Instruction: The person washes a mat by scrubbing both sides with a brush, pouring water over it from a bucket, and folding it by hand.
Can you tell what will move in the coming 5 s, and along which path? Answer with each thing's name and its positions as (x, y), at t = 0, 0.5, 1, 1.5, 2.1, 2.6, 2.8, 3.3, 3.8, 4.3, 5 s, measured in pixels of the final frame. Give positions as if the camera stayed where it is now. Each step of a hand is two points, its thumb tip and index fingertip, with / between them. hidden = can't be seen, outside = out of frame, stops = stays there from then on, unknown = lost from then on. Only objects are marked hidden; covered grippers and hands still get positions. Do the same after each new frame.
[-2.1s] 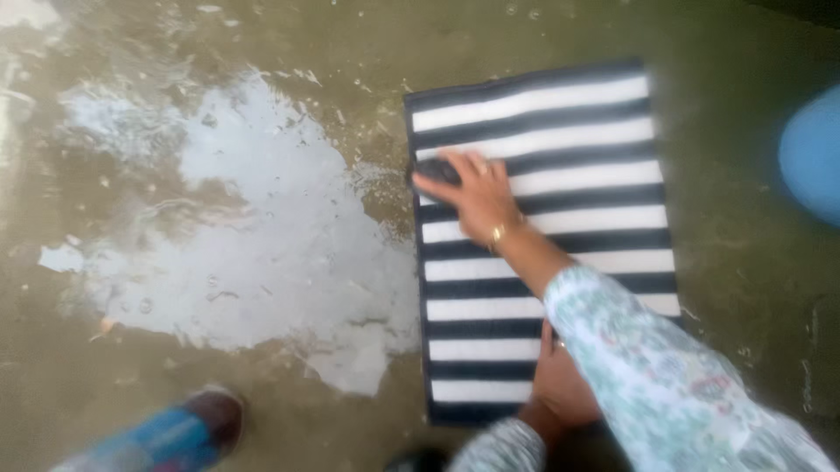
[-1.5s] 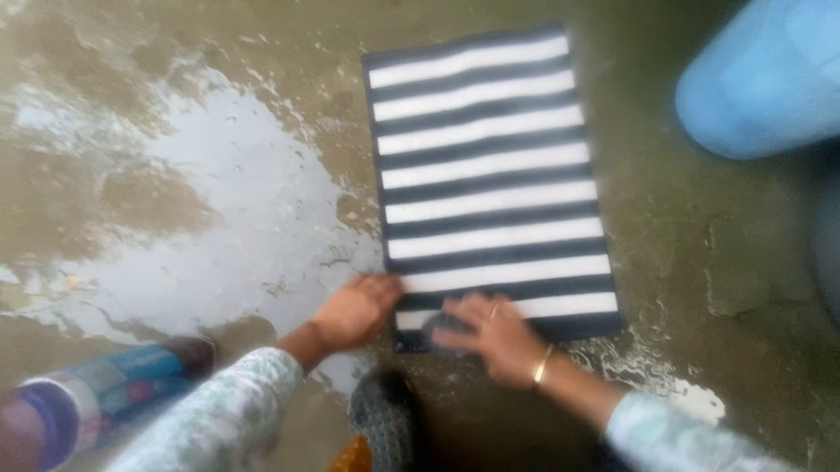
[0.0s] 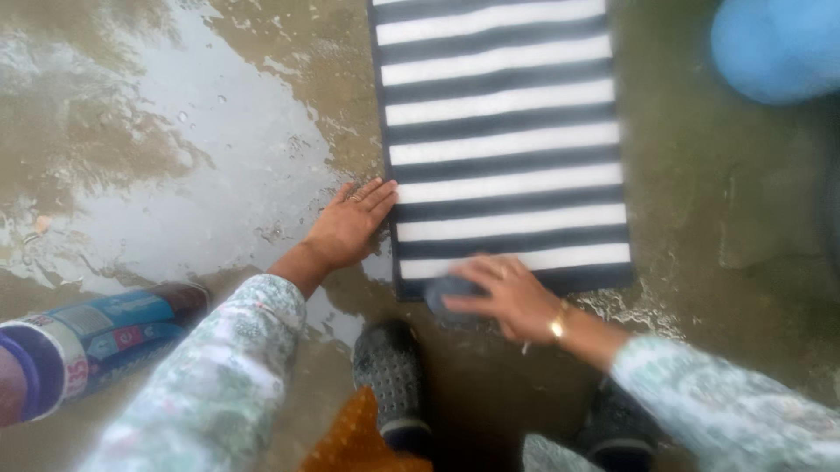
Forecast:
black and white striped mat: (501, 131) (516, 116) (532, 141) (574, 127) (559, 116) (559, 116) (559, 116) (559, 116) (553, 126) (550, 135) (464, 137)
black scrub brush: (459, 295) (479, 268) (637, 185) (626, 115) outside outside (510, 36) (564, 288) (702, 201) (693, 206) (700, 213)
left hand: (375, 243)/(396, 190) (409, 212)/(396, 211) (510, 175)/(505, 191) (613, 237)/(608, 198) (585, 253)/(589, 212) (574, 250)/(583, 209) (550, 225)/(556, 193) (534, 213)/(516, 201) (611, 210)/(594, 186) (592, 198)/(578, 188) (306, 177)/(295, 171)
right hand: (495, 303)/(438, 305) (511, 298)/(468, 266) (620, 216)/(663, 158) (633, 146)/(663, 81) outside outside (533, 57)/(501, 41) (608, 303)/(568, 300) (702, 247)/(715, 189) (686, 236)/(699, 184) (581, 242)/(569, 196)

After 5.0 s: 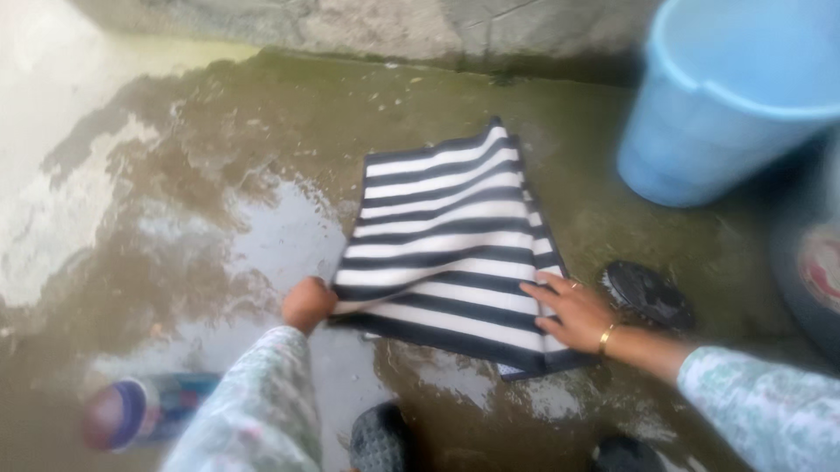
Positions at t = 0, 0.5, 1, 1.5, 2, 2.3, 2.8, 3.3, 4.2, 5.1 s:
black and white striped mat: (446, 256) (441, 257) (449, 269) (451, 241) (427, 78) (454, 244) (452, 277) (448, 282) (448, 262) (434, 247)
left hand: (330, 293)/(323, 291) (350, 278)/(341, 270) (387, 232)/(365, 231) (436, 158)/(436, 152) (393, 90)/(352, 68) (400, 301)/(384, 292) (357, 318)/(348, 321) (331, 348)/(327, 334) (335, 228)/(324, 233) (371, 225)/(368, 213)
right hand: (538, 321)/(522, 285) (512, 283)/(538, 267) (449, 306)/(452, 286) (505, 241)/(498, 226) (565, 122)/(527, 114) (542, 300)/(507, 277) (517, 300)/(524, 284) (512, 302)/(514, 288) (498, 208)/(498, 200) (467, 193)/(461, 179)

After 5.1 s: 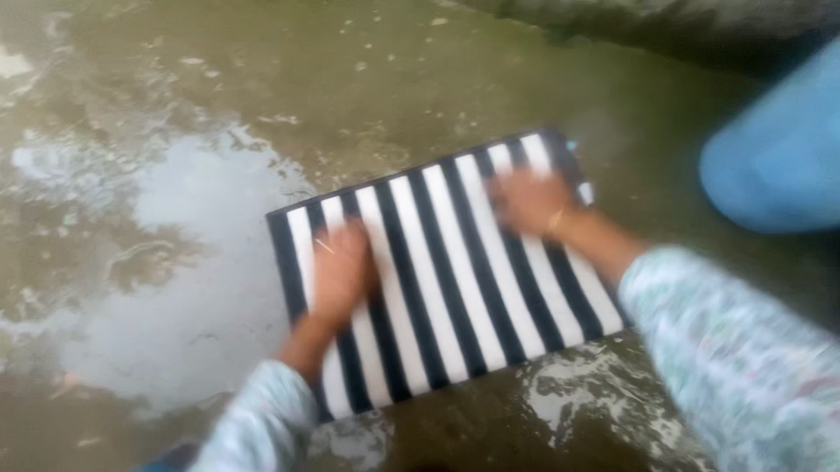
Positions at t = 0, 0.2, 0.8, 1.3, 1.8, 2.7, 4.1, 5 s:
light blue plastic bucket: (780, 147) (780, 147) (823, 109) outside outside outside (770, 177) (682, 156)
left hand: (366, 248)/(361, 230) (426, 321)/(417, 254) (611, 367)/(605, 311) (701, 388)/(687, 335) (835, 391)/(807, 345) outside/(815, 351) (635, 274)/(597, 244) (536, 206)/(514, 174)
right hand: (502, 214)/(492, 190) (547, 285)/(531, 235) outside outside outside outside outside (746, 174)/(757, 166)

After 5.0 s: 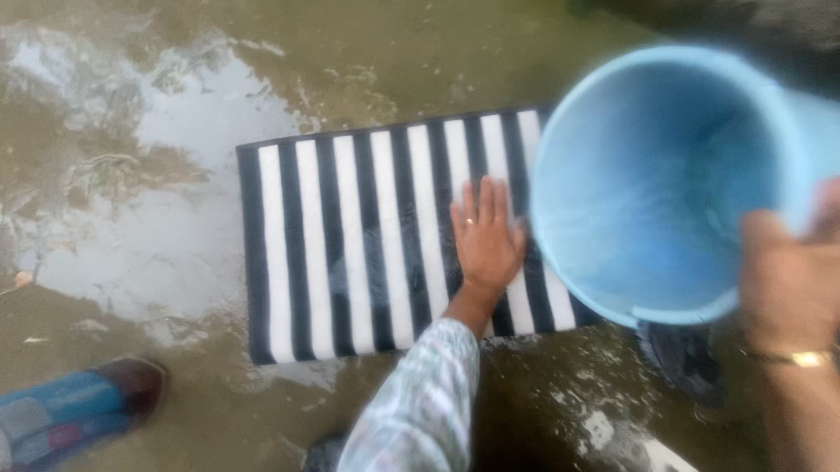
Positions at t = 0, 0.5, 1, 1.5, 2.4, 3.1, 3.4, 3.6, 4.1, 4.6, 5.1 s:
black scrub brush: (680, 357) (680, 357) (680, 357) (680, 357) (680, 357) (680, 357) (680, 357) (680, 357) (680, 357) (680, 357) (696, 336)
light blue plastic bucket: (689, 186) (657, 205) (623, 200) (618, 221) (683, 255) (791, 122) outside (717, 226) stops
left hand: (518, 217)/(498, 177) (418, 238)/(384, 209) (483, 263)/(466, 220) (289, 245)/(250, 227) (494, 333)/(477, 283) (490, 316)/(469, 274) (482, 318)/(457, 274) (489, 330)/(464, 286) (400, 318)/(395, 274) (402, 301)/(401, 255) (395, 320)/(383, 277)
right hand: (756, 224)/(772, 216) (660, 225)/(679, 240) (586, 197)/(606, 211) (577, 218)/(602, 237) (539, 403)/(554, 411) outside outside outside (419, 319)/(413, 278) (451, 240)/(464, 195) (660, 350)/(706, 311)

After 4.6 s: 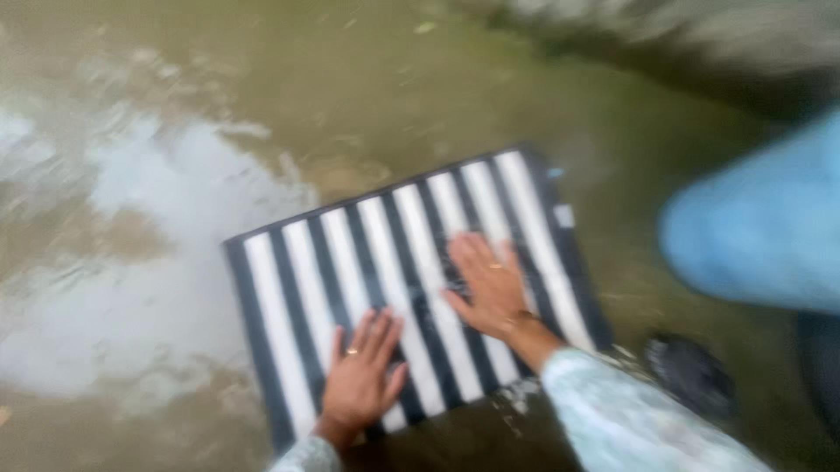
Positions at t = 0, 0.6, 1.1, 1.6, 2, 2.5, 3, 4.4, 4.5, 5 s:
black scrub brush: (690, 376) (702, 366) (380, 308) (377, 200) (300, 206) (284, 329) (408, 345) (456, 192) (466, 225) (541, 441)
left hand: (403, 363)/(397, 314) (398, 385)/(380, 340) (347, 389)/(314, 355) (351, 397)/(321, 359) (358, 392)/(338, 378) (329, 401)/(303, 387) (365, 356)/(332, 330) (407, 373)/(324, 323) (408, 374)/(326, 323) (429, 389)/(362, 334)
right hand: (447, 290)/(456, 240) (669, 384)/(710, 342) (381, 349)/(344, 324) (376, 223)/(363, 197) (310, 232)/(266, 214) (281, 377)/(248, 340) (420, 372)/(384, 357) (476, 219)/(446, 182) (487, 251)/(454, 216) (568, 455)/(509, 440)

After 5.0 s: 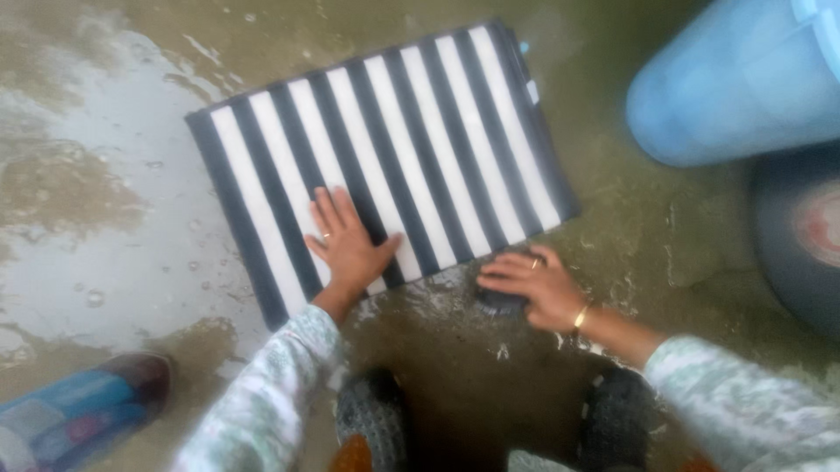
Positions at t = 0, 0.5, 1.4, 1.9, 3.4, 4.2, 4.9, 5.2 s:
black and white striped mat: (386, 170) (386, 170) (386, 170) (386, 161) (356, 176) (369, 174) (364, 192) (380, 195)
black scrub brush: (509, 286) (458, 43) (565, 291) (552, 304) stops
left hand: (403, 242)/(333, 191) (406, 263)/(337, 199) (339, 315)/(329, 269) (260, 261)/(264, 242) (231, 244)/(190, 235) (179, 255)/(169, 260) (360, 276)/(279, 221) (366, 285)/(290, 229)
right hand: (532, 286)/(477, 273) (467, 58)/(441, 18) (571, 319)/(547, 269) (574, 175)/(555, 158) (500, 229)/(525, 241) (530, 230)/(540, 227) (493, 81)/(504, 74) (504, 57)/(522, 54)

